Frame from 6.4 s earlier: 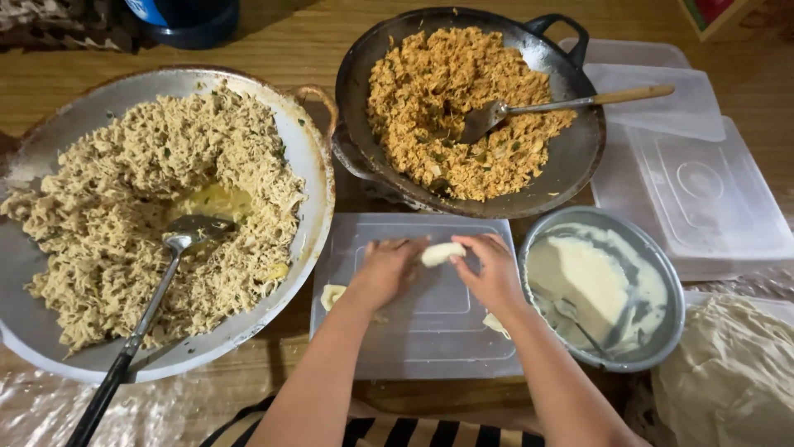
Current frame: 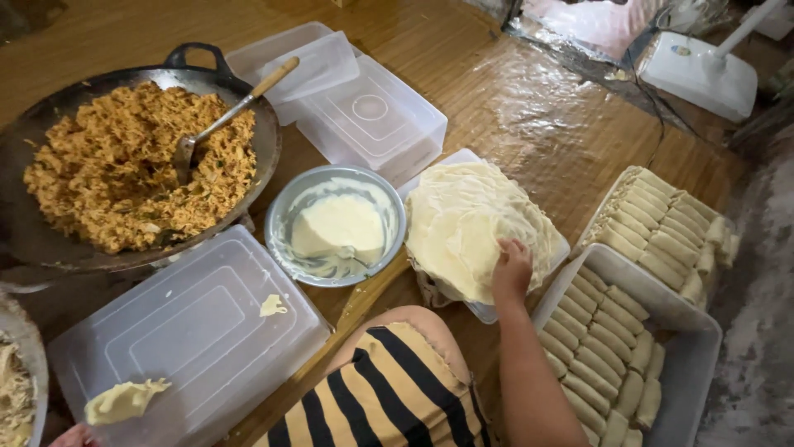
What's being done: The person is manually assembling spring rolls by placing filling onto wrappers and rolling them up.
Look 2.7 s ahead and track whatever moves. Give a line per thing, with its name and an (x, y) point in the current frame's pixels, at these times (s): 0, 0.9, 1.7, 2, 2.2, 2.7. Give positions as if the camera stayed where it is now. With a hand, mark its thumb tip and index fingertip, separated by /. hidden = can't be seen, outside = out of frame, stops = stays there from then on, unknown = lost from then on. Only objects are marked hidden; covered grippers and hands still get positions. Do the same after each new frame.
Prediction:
thin pale spring roll wrapper: (469, 242) (243, 370) outside (123, 343) (126, 320) (146, 357)
left hand: (75, 427)/(79, 417) (186, 413)/(152, 369) (102, 443)/(119, 441) (66, 380)/(86, 376) (116, 377)/(125, 375) (180, 406)/(183, 392)
right hand: (501, 250)/(502, 243) (247, 325)/(248, 330) (187, 393)/(191, 394) (171, 319)/(168, 317) (193, 323)/(194, 322) (157, 366)/(158, 367)

